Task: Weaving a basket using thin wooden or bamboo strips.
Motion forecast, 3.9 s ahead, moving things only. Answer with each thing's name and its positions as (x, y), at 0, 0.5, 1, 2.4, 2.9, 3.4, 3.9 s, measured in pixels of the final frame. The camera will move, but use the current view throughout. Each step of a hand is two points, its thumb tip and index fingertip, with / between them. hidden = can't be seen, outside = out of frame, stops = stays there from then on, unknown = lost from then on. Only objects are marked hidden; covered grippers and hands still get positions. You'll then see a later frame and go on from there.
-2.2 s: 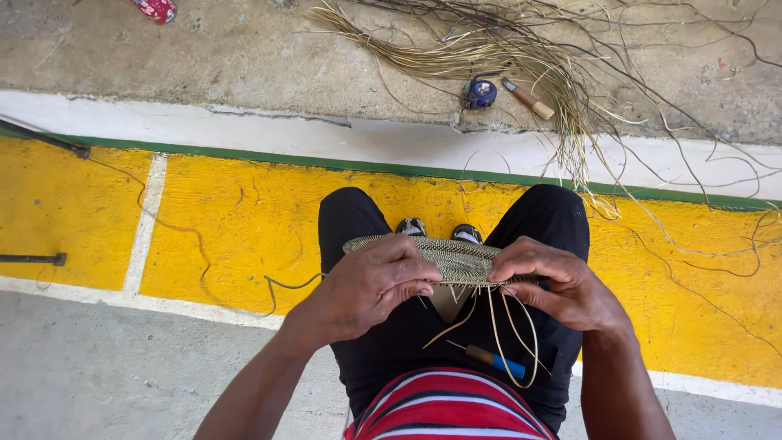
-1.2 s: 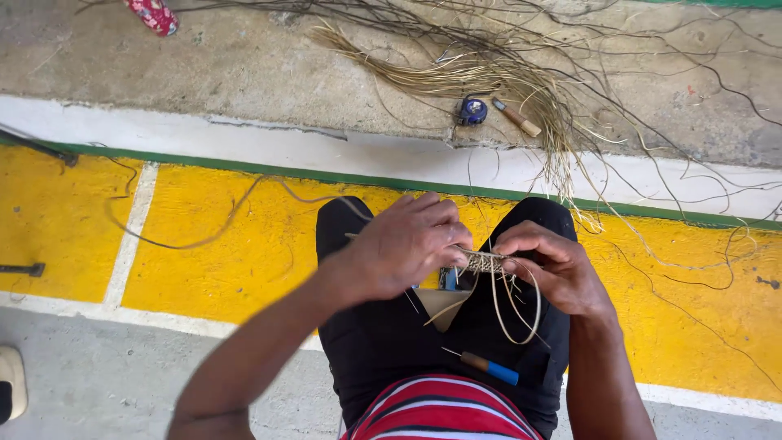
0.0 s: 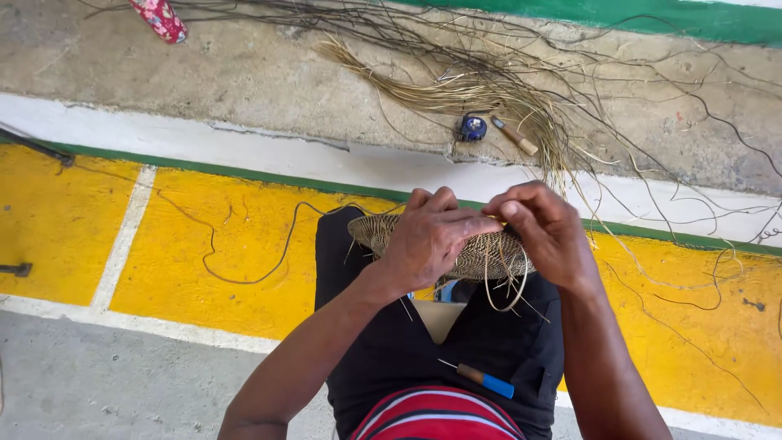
thin pale weaving strip: (501, 308) (505, 247) (509, 185) (529, 130) (552, 87) (567, 128) (539, 362)
left hand: (469, 239)/(499, 224) (471, 235)/(499, 223) (480, 214)/(492, 210) (483, 228)/(492, 206) (483, 228)/(493, 205) (484, 232)/(495, 203) (463, 244)/(492, 224)

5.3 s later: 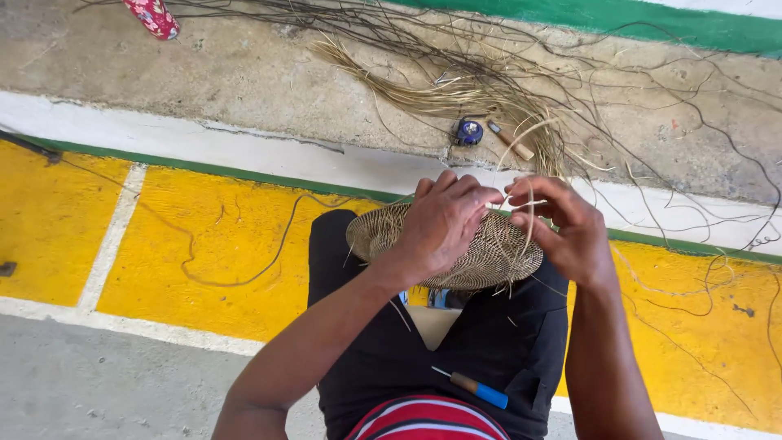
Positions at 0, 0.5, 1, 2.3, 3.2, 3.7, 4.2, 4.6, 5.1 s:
thin pale weaving strip: (529, 132) (530, 118) (524, 182) (559, 218) (516, 186) (493, 168) (509, 52) (548, 68) (605, 119)
long dark vine strand: (210, 282) (177, 278) (191, 265) (203, 278) (207, 278) (208, 285) (218, 278) stops
left hand: (482, 213)/(497, 197) (479, 217)/(486, 218) (477, 221)/(488, 216) (483, 226)/(507, 216) (476, 217)/(492, 208) (486, 194)/(477, 208) (475, 215)/(489, 203) (471, 214)/(487, 200) (466, 218)/(487, 200)
right hand: (513, 207)/(513, 184) (508, 181)/(511, 169) (505, 172)/(510, 172) (520, 181)/(512, 182) unknown

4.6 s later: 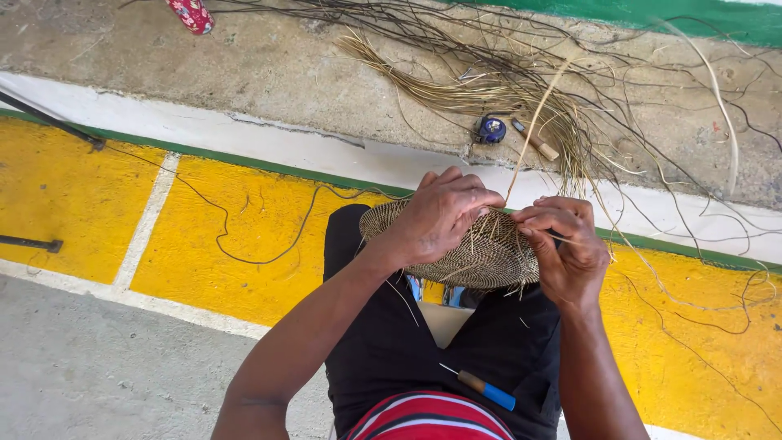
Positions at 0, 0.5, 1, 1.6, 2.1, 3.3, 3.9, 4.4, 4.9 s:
oval woven basket: (453, 244) (452, 244) (449, 247) (449, 245) (449, 247) (461, 257) (462, 260) (459, 248) (458, 254)
thin pale weaving strip: (562, 71) (621, 122) (680, 141) (658, 255) (720, 258) (539, 338) (497, 332) (589, 170) (563, 252)
long dark vine strand: (238, 260) (239, 265) (232, 268) (232, 268) (236, 268) (241, 273) (243, 276) (219, 260) (232, 272)
left hand: (481, 215)/(499, 202) (477, 219)/(498, 201) (478, 225)/(498, 209) (476, 224)/(495, 209) (477, 225)/(497, 211) (483, 258)/(509, 225) (477, 262)/(507, 235) (473, 227)/(491, 224) (480, 232)/(486, 227)
right hand: (515, 226)/(528, 222) (500, 227)/(507, 217) (498, 231)/(508, 220) (495, 232)/(504, 223) (492, 233)/(502, 223) (511, 250)/(504, 243) (501, 246)/(495, 247) (527, 168)/(523, 174) (514, 191)/(514, 190)

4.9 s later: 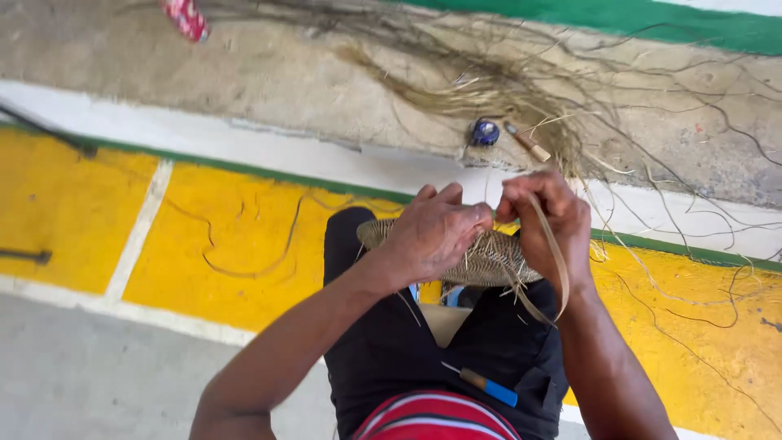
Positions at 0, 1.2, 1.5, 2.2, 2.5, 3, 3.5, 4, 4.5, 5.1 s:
thin pale weaving strip: (556, 251) (537, 271) (621, 85) (517, 185) (526, 105) (504, 157) (552, 81) (582, 74) (572, 120) (593, 283)
long dark vine strand: (226, 273) (216, 273) (240, 269) (222, 263) (235, 258) (229, 262) (221, 263) (217, 263) (228, 265) (231, 263)
left hand: (474, 232)/(480, 226) (487, 246)/(513, 234) (487, 243)/(513, 231) (483, 210)/(492, 203) (505, 217)/(496, 216) (492, 199)/(490, 205) (480, 210)/(492, 200) (486, 219)/(493, 203) (478, 218)/(495, 202) (480, 221)/(497, 206)
right hand: (508, 191)/(507, 190) (528, 205)/(520, 205) (531, 24)/(524, 48) (711, 86)/(719, 75) (548, 210)/(537, 184) (560, 245)/(562, 235) (517, 223)/(522, 215) (500, 226)/(507, 216) stops

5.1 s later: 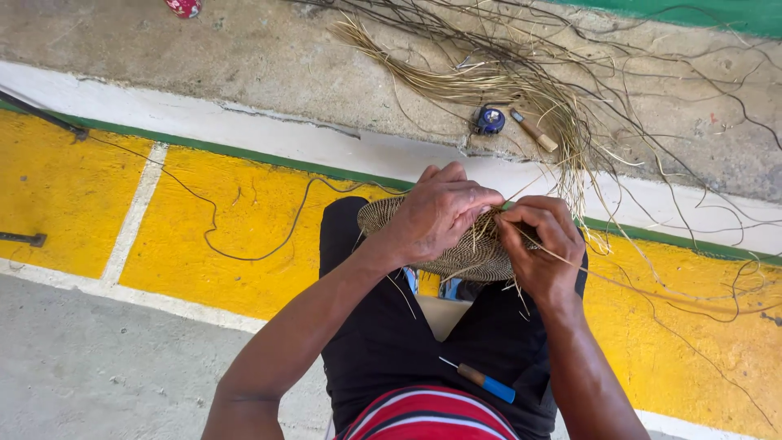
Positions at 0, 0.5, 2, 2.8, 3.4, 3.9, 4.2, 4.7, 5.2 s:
oval woven basket: (451, 238) (451, 241) (460, 259) (465, 249) (463, 246) (457, 239) (468, 242) (457, 277) (464, 283)
thin pale weaving strip: (599, 279) (603, 289) (521, 363) (524, 122) (498, 187) (469, 166) (488, 203) (467, 212) (482, 277)
long dark vine strand: (227, 255) (230, 255) (240, 271) (240, 259) (247, 249) (239, 265) (225, 256) (231, 246) (260, 240)
left hand: (482, 213)/(500, 198) (475, 224)/(499, 205) (483, 266)/(484, 247) (485, 239)/(490, 226) (482, 233)/(507, 219) (470, 226)/(495, 214) (458, 211)/(456, 198) (434, 280)/(434, 273) (446, 307)/(435, 297)
right hand: (498, 219)/(510, 211) (496, 232)/(501, 222) (498, 257)/(494, 251) (552, 39)/(559, 43) (509, 96)/(505, 114) outside (507, 83)/(502, 100) (495, 310)/(480, 288) (507, 331)/(492, 305)

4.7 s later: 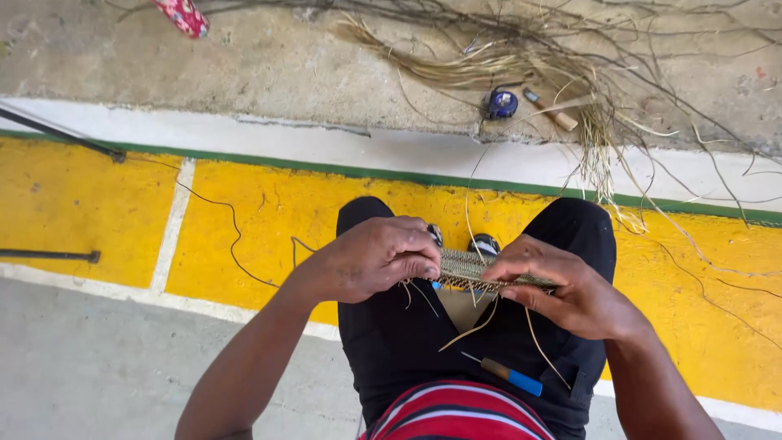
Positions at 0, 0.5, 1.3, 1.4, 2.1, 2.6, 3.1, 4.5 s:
oval woven basket: (462, 269) (471, 274) (460, 268) (455, 267) (451, 257) (452, 257) (458, 259) (472, 264)
thin pale weaving strip: (469, 202) (491, 265) (470, 218) (481, 222) (573, 250) (574, 217) (563, 216) (487, 208)
long dark vine strand: (236, 259) (265, 250) (243, 291) (242, 281) (255, 242) (244, 248) (246, 258) (251, 256)
left hand: (436, 275)/(438, 267) (452, 300)/(442, 291) (449, 301)/(442, 291) (453, 297)/(445, 286) (459, 282)/(439, 267) (462, 278)/(446, 267) (469, 288)/(449, 262) (475, 284)/(472, 266)
right hand: (505, 299)/(488, 278) (521, 319)/(503, 293) (510, 323)/(494, 294) (498, 317)/(484, 282) (493, 285)/(475, 263) (493, 284)/(479, 264) (499, 295)/(489, 264) (521, 287)/(517, 266)

